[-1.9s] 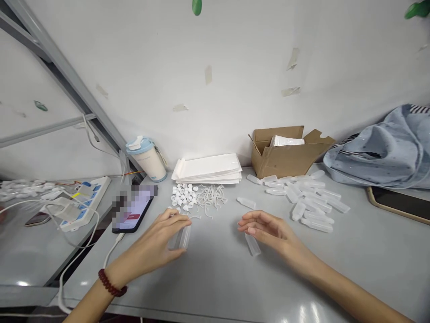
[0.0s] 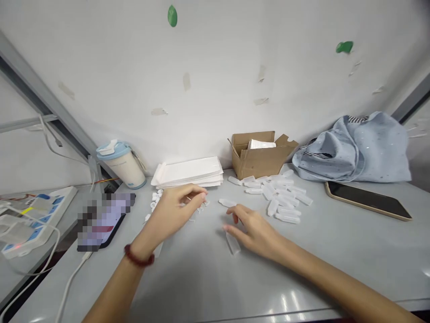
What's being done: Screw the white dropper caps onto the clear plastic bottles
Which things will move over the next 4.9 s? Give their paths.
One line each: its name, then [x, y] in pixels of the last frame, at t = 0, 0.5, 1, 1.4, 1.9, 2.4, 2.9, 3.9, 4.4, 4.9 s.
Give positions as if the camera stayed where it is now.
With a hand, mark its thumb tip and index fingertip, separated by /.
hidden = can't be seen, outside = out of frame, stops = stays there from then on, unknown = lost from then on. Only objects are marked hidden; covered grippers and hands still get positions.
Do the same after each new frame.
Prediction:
clear plastic bottle: [232, 242] [227, 226] [231, 218] [229, 222] [230, 224] [230, 226] [229, 227] [234, 227] [232, 232] [175, 241]
white dropper cap with thin strap: hidden [189, 215] [203, 205] [220, 219] [222, 223] [225, 225] [223, 224] [230, 215] [230, 216] [175, 225]
left hand: [196, 201]/[197, 207] [181, 214]/[190, 218] [202, 205]/[206, 204] [217, 215]/[218, 218] [223, 222]/[225, 223] [226, 225]/[229, 226] [226, 222]/[222, 233] [228, 232]/[233, 220] [232, 235]/[237, 223] [176, 251]/[180, 229]
right hand: [225, 224]/[226, 216] [230, 231]/[226, 225] [228, 224]/[226, 221] [226, 230]/[224, 223] [226, 231]/[225, 220] [227, 231]/[224, 219] [225, 234]/[222, 223] [228, 222]/[230, 220] [227, 225]/[229, 222] [228, 218]/[229, 222]

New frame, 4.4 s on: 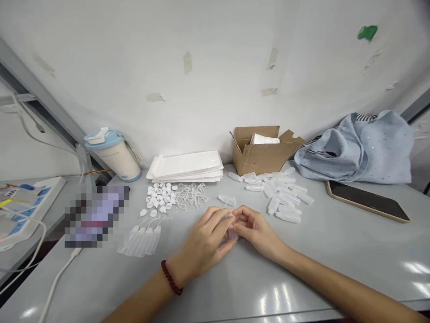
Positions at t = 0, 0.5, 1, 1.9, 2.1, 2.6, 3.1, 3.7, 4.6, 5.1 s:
clear plastic bottle: [233, 231] [172, 239] [160, 243] stops
clear plastic bottle: [227, 200] [227, 200] [227, 200] [227, 200] [227, 200] [227, 200] [227, 200] [222, 209] [220, 213] [223, 227]
white dropper cap with thin strap: [231, 214] [172, 222] [169, 225] [164, 230] stops
white dropper cap with thin strap: hidden hidden hidden hidden hidden hidden [192, 194] [210, 207] [212, 208] [220, 218]
left hand: [232, 234]/[239, 221] [173, 249]/[178, 226] [159, 254]/[168, 230] [165, 231]/[170, 217] [174, 197]/[179, 194] [175, 198]/[182, 199] [193, 195]/[195, 195] [211, 205]/[212, 208] [212, 202]/[219, 207] [220, 211]/[227, 227]
right hand: [228, 224]/[229, 220] [229, 217]/[229, 220] [230, 213]/[231, 218] [230, 215]/[232, 222] [230, 215]/[232, 222] [235, 215]/[231, 216] [231, 221]/[225, 206] [231, 221]/[225, 223] [228, 228]/[221, 226] [226, 233]/[233, 231]

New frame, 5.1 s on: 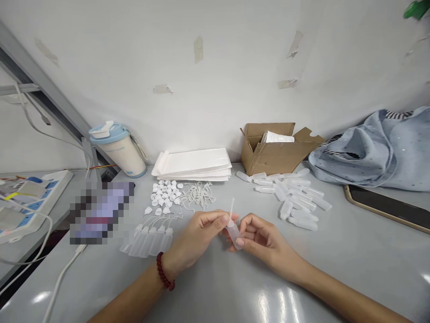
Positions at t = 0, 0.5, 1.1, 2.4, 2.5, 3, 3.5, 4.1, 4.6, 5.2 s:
clear plastic bottle: [234, 233] [238, 228] [239, 229] [233, 228] [229, 224] [176, 241] [174, 244] stops
white dropper cap with thin strap: [230, 223] [235, 216] [235, 219] [232, 215] [228, 208] [179, 226] [176, 231] stops
left hand: [230, 215]/[238, 233] [234, 218]/[241, 221] [236, 221]/[239, 226] [230, 235]/[239, 213] [224, 234]/[233, 210] [172, 249]/[181, 226] [166, 255]/[179, 231] [172, 243]/[180, 213] [182, 198]/[185, 200] [190, 196]/[193, 196]
right hand: [238, 241]/[245, 238] [237, 238]/[234, 215] [236, 241]/[232, 221] [240, 222]/[235, 219] [242, 220]/[237, 219] [241, 221]/[236, 223] [243, 220]/[238, 221] [244, 220]/[238, 222] [245, 221]/[239, 222] [264, 196]/[259, 181]

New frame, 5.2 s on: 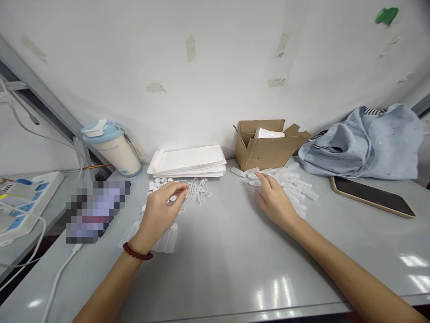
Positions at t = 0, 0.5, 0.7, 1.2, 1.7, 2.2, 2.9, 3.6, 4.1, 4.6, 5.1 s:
clear plastic bottle: hidden [248, 196] [233, 216] [230, 223] [229, 224] [230, 221] [230, 223] [231, 222] [233, 225] [212, 229] [185, 240]
white dropper cap with thin strap: [187, 188] [207, 206] [219, 213] [223, 219] [224, 221] [227, 218] [226, 214] [227, 212] [231, 215] [210, 214] [188, 225]
left hand: [187, 191]/[190, 191] [209, 204]/[210, 204] [219, 212]/[221, 213] [225, 216]/[226, 220] [224, 215]/[230, 220] [229, 219]/[230, 222] [223, 215]/[232, 217] [222, 218]/[224, 206] [235, 234]/[237, 216] [211, 238]/[218, 217] [179, 248]/[192, 231]
right hand: [257, 189]/[252, 175] [248, 200]/[242, 192] [233, 218]/[229, 205] [230, 228]/[224, 215] [230, 230]/[224, 221] [231, 226]/[229, 221] [232, 227]/[225, 211] [232, 224]/[225, 214] [230, 222]/[226, 216] [236, 215]/[233, 222] [234, 216]/[236, 229]

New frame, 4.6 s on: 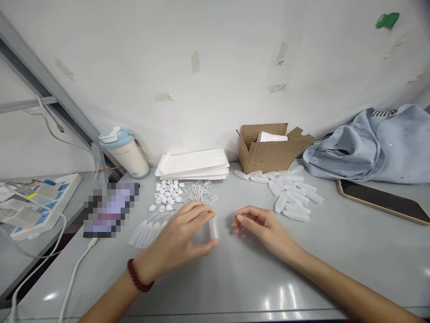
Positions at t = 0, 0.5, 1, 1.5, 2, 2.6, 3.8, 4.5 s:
clear plastic bottle: [214, 228] [190, 238] [186, 238] [185, 234] stops
white dropper cap with thin strap: [212, 214] [192, 224] [189, 225] stops
white dropper cap with thin strap: hidden hidden hidden hidden hidden hidden [204, 190] [229, 208]
left hand: [213, 237]/[220, 217] [184, 246]/[196, 230] [176, 246]/[189, 232] [188, 228]/[192, 207] [201, 194]/[203, 191] [201, 201]/[204, 201] [199, 192]/[204, 193] [220, 212]/[228, 213]
right hand: [237, 216]/[235, 223] [236, 217]/[237, 229] [236, 218]/[237, 229] [236, 218]/[238, 229] [241, 213]/[243, 225] [240, 216]/[241, 225] [290, 205]/[270, 202] [248, 215]/[238, 209]

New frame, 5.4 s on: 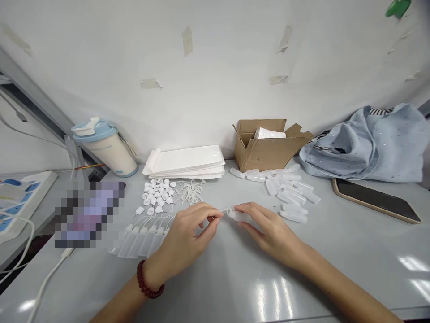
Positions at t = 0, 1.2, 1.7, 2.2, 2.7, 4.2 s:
clear plastic bottle: [239, 215] [233, 225] [235, 226] [238, 225] [231, 230] [182, 244]
white dropper cap with thin strap: [228, 212] [228, 223] [230, 216] [234, 211] [230, 216] [185, 227]
left hand: [216, 218]/[225, 221] [228, 225]/[232, 229] [228, 226]/[229, 226] [237, 239]/[238, 212] [223, 237]/[237, 217] [174, 256]/[189, 233]
right hand: [243, 222]/[233, 211] [240, 234]/[227, 222] [237, 227]/[226, 215] [242, 218]/[228, 211] [237, 224]/[227, 221] [238, 213]/[234, 215]

